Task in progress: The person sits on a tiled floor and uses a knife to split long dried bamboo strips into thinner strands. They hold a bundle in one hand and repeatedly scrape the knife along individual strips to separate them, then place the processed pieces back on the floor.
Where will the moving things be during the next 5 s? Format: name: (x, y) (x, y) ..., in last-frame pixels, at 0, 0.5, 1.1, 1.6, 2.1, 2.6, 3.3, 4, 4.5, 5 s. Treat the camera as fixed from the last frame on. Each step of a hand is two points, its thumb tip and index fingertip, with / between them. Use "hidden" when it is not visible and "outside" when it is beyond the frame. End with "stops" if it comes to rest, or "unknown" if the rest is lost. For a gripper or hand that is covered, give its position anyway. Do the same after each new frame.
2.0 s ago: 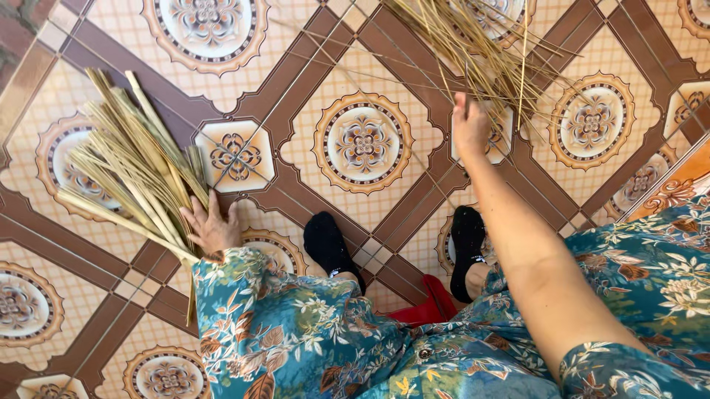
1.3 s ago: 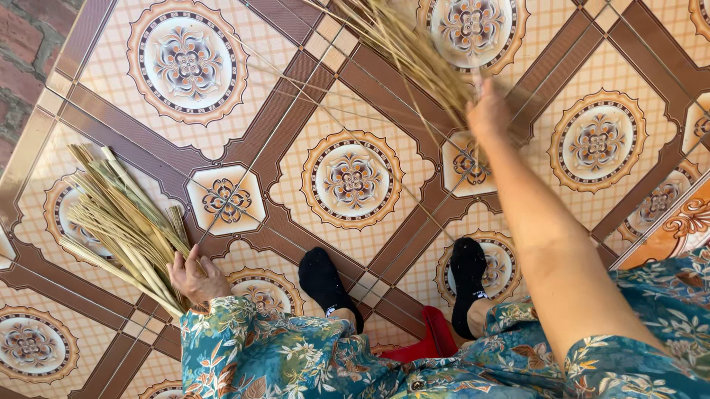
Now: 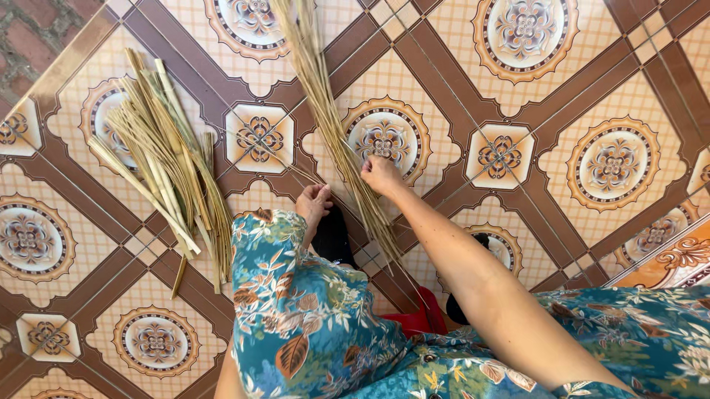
black-handled knife: (434, 113) (418, 145) (471, 276) (530, 248) (681, 269) (677, 306) (596, 271) (602, 267) (621, 267) (652, 245)
single long thin bamboo strip: hidden (414, 105) (445, 233) (375, 178) (585, 237) (554, 240) (521, 226) (479, 231) (465, 231) (419, 237)
left hand: (332, 173)/(332, 177) (288, 183)/(289, 174) (463, 164)/(457, 124) (384, 119)/(401, 95) unknown
right hand: (357, 161)/(363, 159) (407, 150)/(401, 148) (437, 285)/(426, 270) (532, 225)/(502, 219) outside/(709, 222) outside (605, 246)/(607, 192) (611, 238)/(614, 189) (641, 236)/(647, 184) (682, 208)/(685, 166)

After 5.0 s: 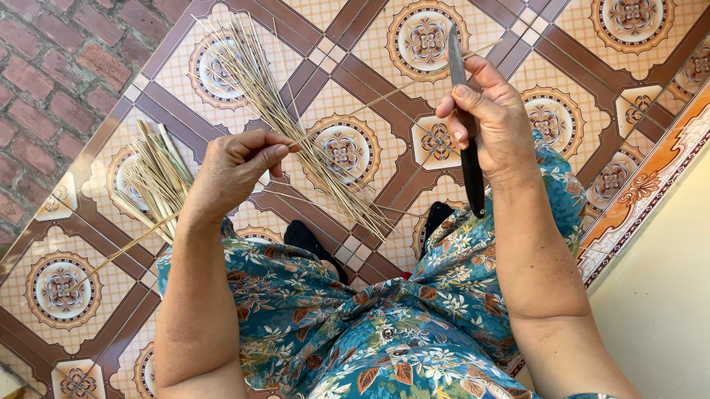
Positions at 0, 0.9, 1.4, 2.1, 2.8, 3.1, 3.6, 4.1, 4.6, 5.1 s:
black-handled knife: (466, 122) (422, 130) (463, 113) (423, 129) (394, 157) (448, 114) (367, 173) (422, 126) (451, 110) (373, 160)
single long thin bamboo strip: (294, 145) (304, 139) (286, 135) (287, 153) (294, 151) (325, 132) (328, 128) (314, 134) (301, 128) (327, 121)
left hand: (285, 148)/(294, 149) (292, 139)/(301, 138) (285, 130)/(297, 130) (299, 144)/(311, 147) (314, 135)/(325, 136) (301, 143)/(311, 139) (316, 138)/(319, 138) (296, 144)/(303, 145) (287, 139)/(292, 139) (306, 141)/(305, 134)
right hand: (461, 86)/(456, 61) (408, 99)/(401, 71) (459, 78)/(460, 42) (414, 97)/(407, 77) (380, 136)/(372, 96) (439, 83)/(435, 53) (345, 153)/(333, 120) (411, 95)/(403, 68) (445, 75)/(447, 39) (351, 138)/(342, 106)

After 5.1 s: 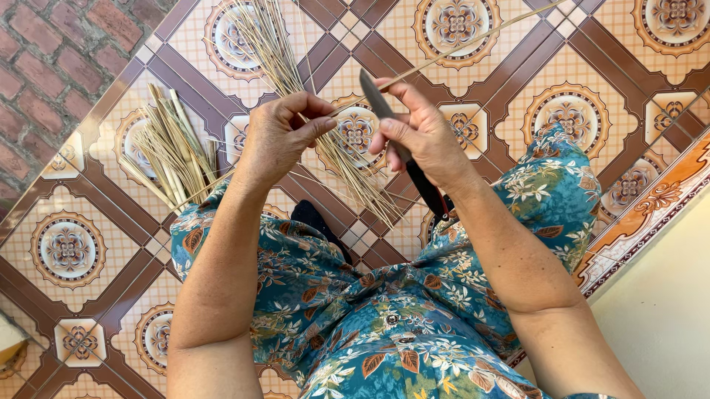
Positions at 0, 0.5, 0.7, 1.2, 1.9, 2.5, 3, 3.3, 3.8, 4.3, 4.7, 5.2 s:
black-handled knife: (402, 146) (492, 95) (496, 93) (453, 117) (443, 125) (488, 89) (444, 125) (458, 116) (444, 115) (431, 130) (482, 109) (606, 103)
single long thin bamboo strip: (357, 101) (347, 96) (340, 92) (338, 94) (327, 100) (313, 97) (320, 96) (302, 91) (337, 95) (346, 103) (355, 74) (410, 53)
left hand: (333, 121)/(332, 113) (306, 127)/(306, 121) (302, 122)/(301, 118) (304, 122)/(303, 116) (301, 120)/(299, 112) (299, 116)/(296, 105) (298, 108)/(298, 97) (295, 102)/(291, 93) (345, 109)/(333, 89) (343, 91)/(344, 93) (214, 44)/(218, 54) (33, 68)/(48, 76)
right hand: (382, 121)/(374, 86) (498, 55)/(496, 25) (501, 52)/(511, 8) (432, 91)/(460, 20) (433, 94)/(454, 24) (476, 59)/(493, 2) (423, 112)/(410, 62) (444, 94)/(436, 44) (435, 92)/(431, 40) (418, 104)/(406, 59) (478, 76)/(479, 26) (654, 39)/(667, 24)

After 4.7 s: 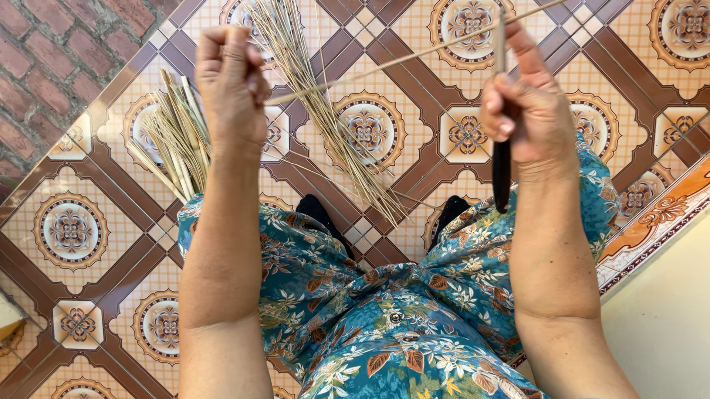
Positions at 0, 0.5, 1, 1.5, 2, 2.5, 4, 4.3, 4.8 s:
black-handled knife: (503, 111) (627, 112) (548, 111) (446, 138) (473, 130) (554, 100) (488, 111) (488, 109) (437, 142)
single long thin bamboo strip: (377, 69) (433, 50) (486, 32) (386, 97) (397, 100) (391, 103) (428, 63) (391, 113) (393, 100)
left hand: (236, 30)/(239, 41) (51, 44)/(67, 53) (231, 33)/(206, 8) (385, 100)/(396, 98) (377, 112)/(387, 110) (355, 116)/(365, 117) (353, 87)/(349, 71) (380, 119)/(382, 115) (376, 107)/(375, 115)
right hand: (502, 77)/(505, 26) (681, 50)/(695, 35) (575, 66)/(582, 27) (433, 110)/(426, 64) (461, 98)/(452, 62) (566, 53)/(566, 18) (489, 81)/(490, 37) (491, 76)/(494, 29) (421, 115)/(412, 78)

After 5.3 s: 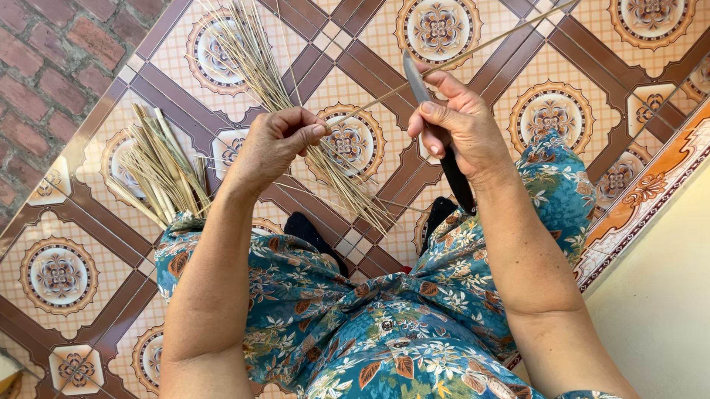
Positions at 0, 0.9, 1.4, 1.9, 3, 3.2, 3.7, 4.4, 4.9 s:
black-handled knife: (438, 133) (448, 126) (425, 128) (484, 97) (486, 87) (492, 84) (614, 67) (449, 107) (432, 122)
single long thin bamboo strip: (355, 112) (329, 107) (347, 106) (348, 101) (352, 104) (351, 109) (488, 75) (330, 45) (321, 92)
left hand: (325, 128)/(327, 132) (297, 126)/(299, 131) (316, 121)/(325, 120) (326, 116)/(336, 112) (344, 106)/(357, 108) (347, 109)/(360, 110) (307, 73)/(304, 53) (320, 93)/(319, 55) (315, 97)/(322, 98)
right hand: (423, 102)/(413, 70) (440, 86)/(433, 49) (414, 98)/(409, 69) (483, 61)/(479, 22) (502, 50)/outside (515, 44)/outside (691, 15)/outside (426, 101)/(397, 63) (414, 120)/(402, 52)

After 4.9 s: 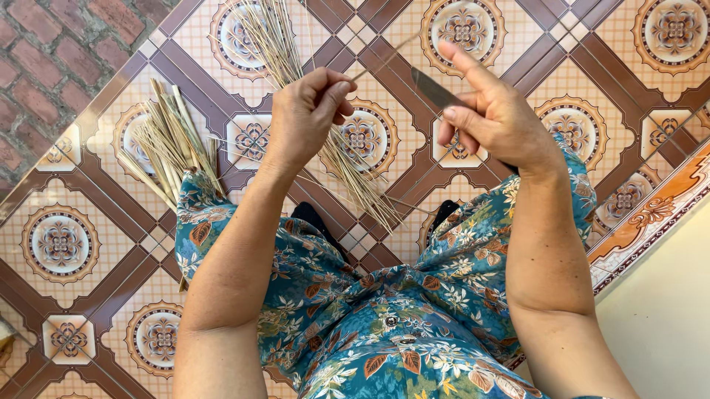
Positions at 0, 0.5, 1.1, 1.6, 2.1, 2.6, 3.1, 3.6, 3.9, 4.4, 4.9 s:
black-handled knife: (464, 120) (433, 130) (492, 93) (495, 90) (516, 79) (459, 102) (478, 89) (442, 117) (455, 111) (450, 106) (435, 115)
single long thin bamboo strip: (355, 80) (378, 103) (366, 119) (365, 119) (350, 113) (350, 113) (345, 113) (319, 102) (325, 103) (341, 109) (368, 113)
left hand: (349, 84)/(354, 86) (371, 105)/(380, 109) (353, 122)/(361, 127) (355, 125)/(364, 134) (341, 122)/(352, 131) (339, 124)/(353, 135) (335, 124)/(347, 136) (312, 107)/(326, 119) (320, 110)/(335, 121) (333, 118)/(346, 129) (357, 122)/(371, 129)
right hand: (446, 116)/(441, 47) (412, 107)/(399, 69) (489, 59)/(482, 24) (488, 54)/(479, 20) (514, 33)/(511, 6) (445, 74)/(462, 15) (479, 46)/(495, 8) (425, 88)/(429, 40) (443, 76)/(452, 28) (439, 75)/(437, 30) (419, 88)/(410, 64)

